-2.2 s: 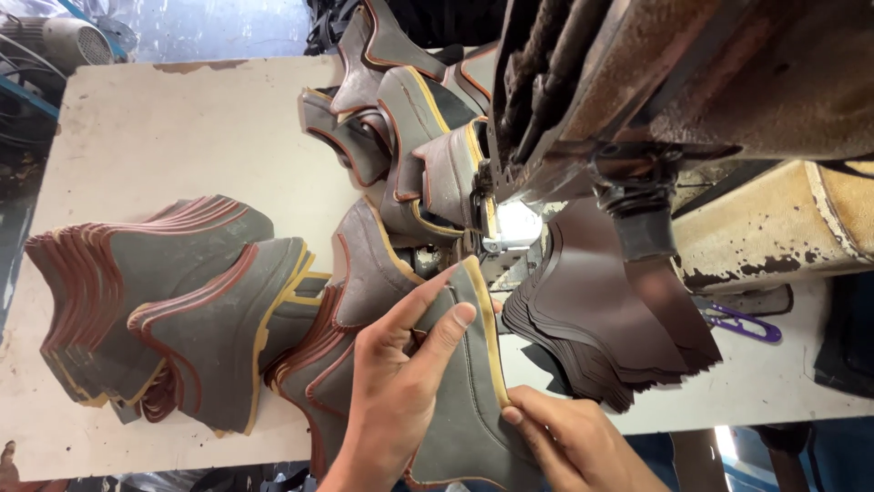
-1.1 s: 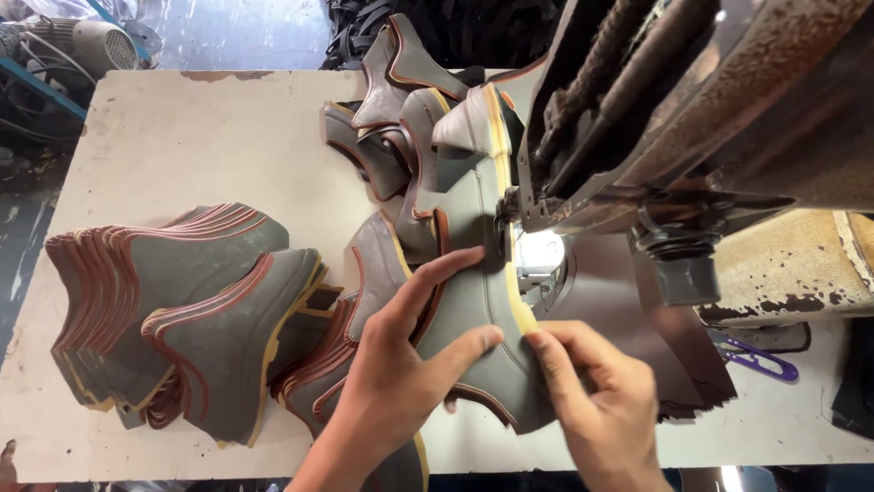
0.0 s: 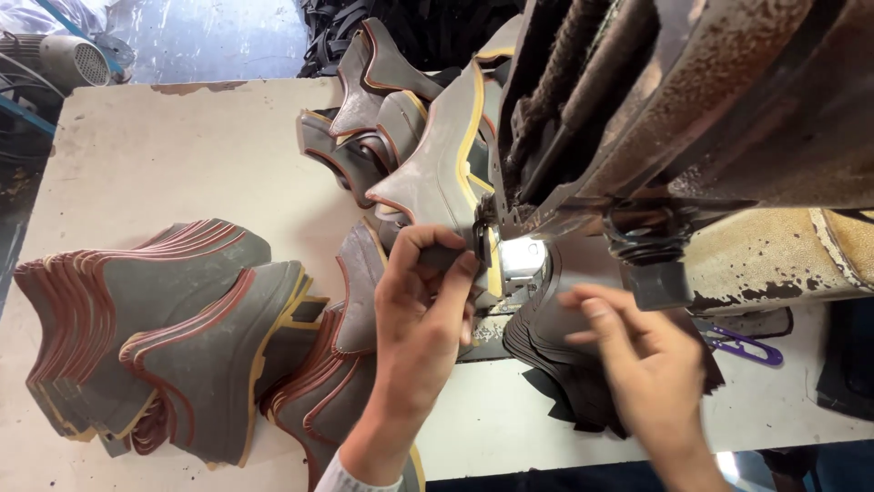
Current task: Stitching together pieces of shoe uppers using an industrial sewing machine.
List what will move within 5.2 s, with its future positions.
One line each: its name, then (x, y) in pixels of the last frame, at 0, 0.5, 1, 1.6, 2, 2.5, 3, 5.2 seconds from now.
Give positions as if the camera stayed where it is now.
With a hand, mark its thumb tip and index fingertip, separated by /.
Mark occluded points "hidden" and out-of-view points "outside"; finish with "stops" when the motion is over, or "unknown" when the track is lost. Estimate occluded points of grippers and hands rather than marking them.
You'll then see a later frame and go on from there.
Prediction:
grey shoe upper with yellow edge: (359, 287) (382, 316) (433, 342) (456, 391) (473, 376) (467, 307) (454, 224) (404, 192)
brown lining piece: (601, 280) (623, 315) hidden hidden hidden hidden hidden hidden
left hand: (472, 264)/(463, 243) (376, 309)/(333, 307) (428, 380)/(435, 351) (459, 338)/(471, 292) (472, 286)/(473, 253) (479, 342)/(466, 264) (476, 300)/(454, 236) (373, 393)/(343, 370)
right hand: (591, 312)/(573, 292) (663, 310)/(664, 293) (471, 388)/(458, 385) (483, 448)/(476, 443) (499, 418)/(489, 421) (530, 342)/(517, 340) (510, 346)/(499, 344) (793, 384)/(764, 385)

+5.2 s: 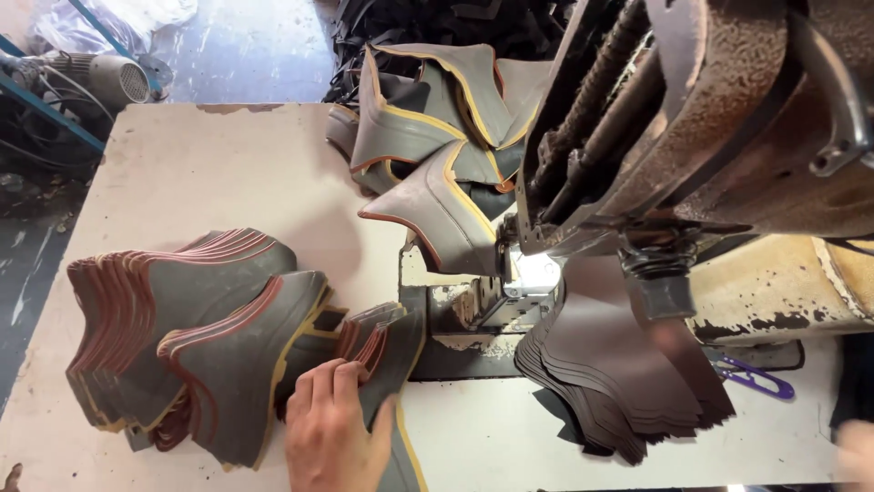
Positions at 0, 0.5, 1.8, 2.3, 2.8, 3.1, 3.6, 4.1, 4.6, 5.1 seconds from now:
grey shoe upper with yellow edge: (393, 376) (395, 373) (471, 398) (480, 336) (478, 305) (464, 270) (463, 238) stops
grey shoe upper with yellow edge: hidden hidden hidden hidden hidden hidden hidden (375, 380) (369, 407) (466, 370)
brown lining piece: hidden hidden (613, 335) (613, 335) (613, 335) (613, 335) (613, 335) (626, 335) (563, 370) hidden
left hand: (388, 403)/(362, 378) (388, 409)/(396, 384) (483, 327)/(489, 284) (493, 364)/(487, 275) (479, 293)/(438, 222) (481, 339)/(478, 286) (485, 280)/(480, 252) (381, 387)/(346, 355) (333, 392)/(324, 367) (449, 405)/(460, 389)
right hand: (806, 419)/(776, 419) (652, 349)/(660, 337) (502, 441)/(491, 443) (529, 383)/(511, 385) (532, 354)/(523, 355) (505, 360)/(491, 356) (587, 325)/(587, 304) (665, 349)/(681, 347) (582, 398)/(576, 383) (503, 422)/(482, 419)

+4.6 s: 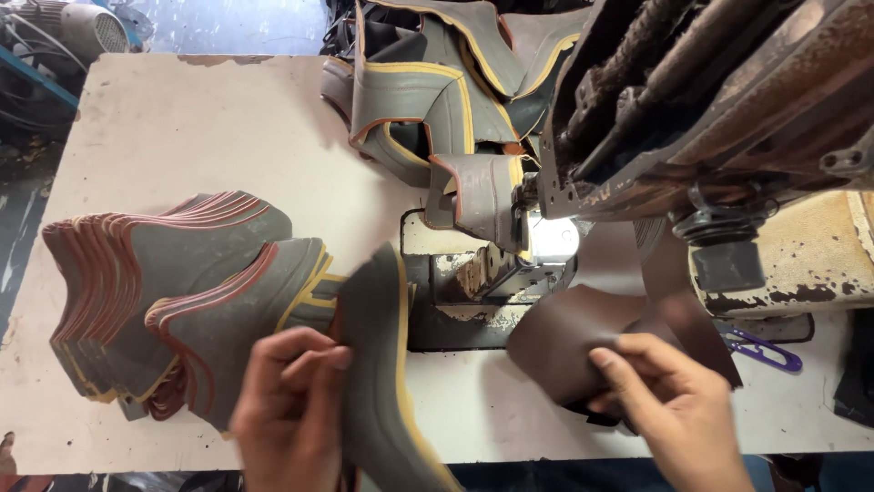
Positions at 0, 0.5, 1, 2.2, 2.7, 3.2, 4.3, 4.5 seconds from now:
grey shoe upper with yellow edge: (376, 376) (482, 338) (501, 330) (495, 330) (497, 241) (492, 191) (492, 127) (492, 127)
grey shoe upper with yellow edge: hidden hidden hidden hidden hidden (372, 354) (366, 341) (419, 347)
brown lining piece: hidden (653, 289) (653, 289) (653, 289) (653, 289) (653, 289) (606, 318) (555, 339)
left hand: (338, 359)/(328, 333) (466, 373)/(476, 357) (479, 367)/(480, 346) (516, 271)/(509, 217) (502, 282)/(501, 226) (511, 306)/(515, 250) (362, 351)/(348, 339) (386, 352)/(384, 321)
right hand: (600, 369)/(593, 354) (520, 393)/(497, 389) (536, 390)/(512, 384) (529, 373)/(516, 374) (560, 330)/(549, 322) (532, 326)/(516, 322) (643, 342)/(629, 327) (571, 366)/(557, 359)

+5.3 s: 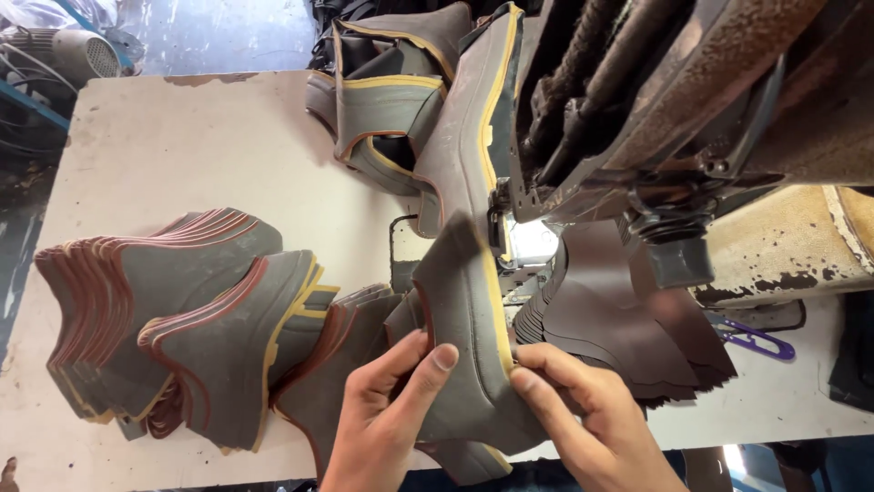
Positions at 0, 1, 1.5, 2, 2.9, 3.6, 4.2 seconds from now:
grey shoe upper with yellow edge: (467, 335) (466, 373) (480, 310) (463, 251) (457, 183) (463, 196) (463, 196)
grey shoe upper with yellow edge: (352, 369) (352, 369) (352, 369) (352, 369) (352, 369) (448, 374) (460, 398)
brown lining piece: (621, 307) (621, 307) (621, 307) (621, 307) (609, 289) (541, 340) hidden
left hand: (449, 357)/(466, 352) (467, 297)/(482, 255) (477, 317)/(472, 234) (463, 267)/(428, 202) (480, 233)/(462, 196) (430, 383)/(440, 359) (419, 332)/(458, 312)
right hand: (517, 387)/(495, 371) (494, 420)/(477, 410) (530, 341)/(509, 333) (516, 335)/(503, 323) (604, 310)/(640, 281) (558, 372)/(543, 362) (512, 428)/(503, 422)

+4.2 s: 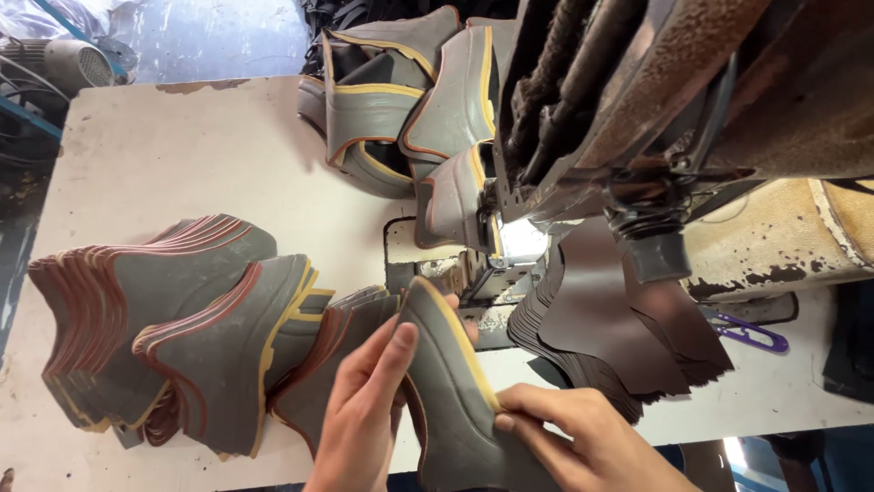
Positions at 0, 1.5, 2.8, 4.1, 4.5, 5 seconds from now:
grey shoe upper with yellow edge: (453, 396) (454, 240) (433, 136) (456, 147) stops
grey shoe upper with yellow edge: hidden hidden (331, 370) (332, 356) (424, 355) (459, 396)
brown lining piece: (608, 307) (608, 307) (596, 289) (563, 332) hidden hidden
left hand: (414, 333)/(452, 313) (463, 292)/(454, 227) (446, 261)/(425, 213) (313, 359)/(303, 338) (426, 369)/(429, 355) (444, 332)/(470, 283)
right hand: (507, 427)/(498, 421) (528, 326)/(518, 322) (601, 312)/(629, 296) (589, 356)/(590, 337) (471, 397)/(457, 400) (512, 435)/(486, 416)

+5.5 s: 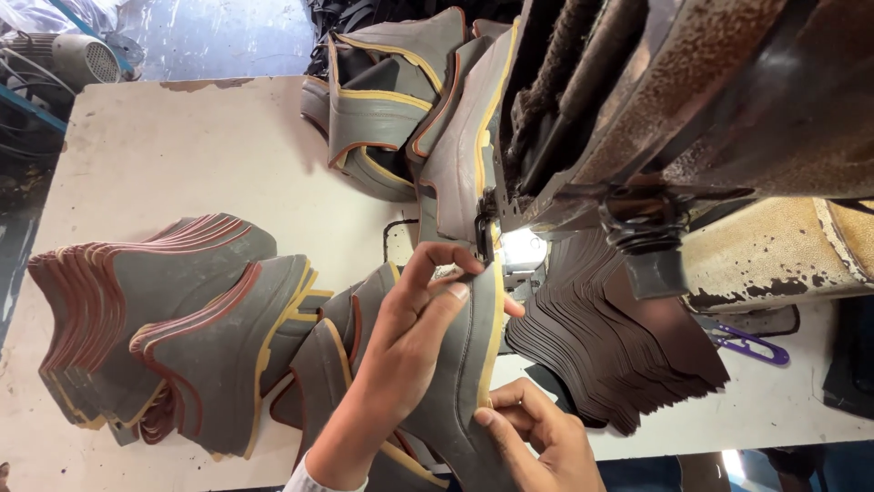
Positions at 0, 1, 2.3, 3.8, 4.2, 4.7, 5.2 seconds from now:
grey shoe upper with yellow edge: (457, 376) (459, 241) (425, 163) (434, 167) stops
grey shoe upper with yellow edge: hidden hidden hidden (473, 353) (466, 405) (468, 365) (469, 308)
stack of brown lining pieces: (612, 339) (612, 339) (607, 336) (622, 313) stops
left hand: (457, 295)/(474, 273) (462, 267)/(424, 199) (424, 228)/(440, 222) (490, 386)/(449, 335) (463, 354)/(480, 296) (476, 290)/(485, 248) (479, 340)/(468, 258)
right hand: (488, 421)/(482, 420) (524, 324)/(512, 320) (583, 340)/(663, 272) (512, 421)/(486, 412) (510, 460)/(491, 441) (496, 411)/(485, 410) (523, 344)/(507, 346)

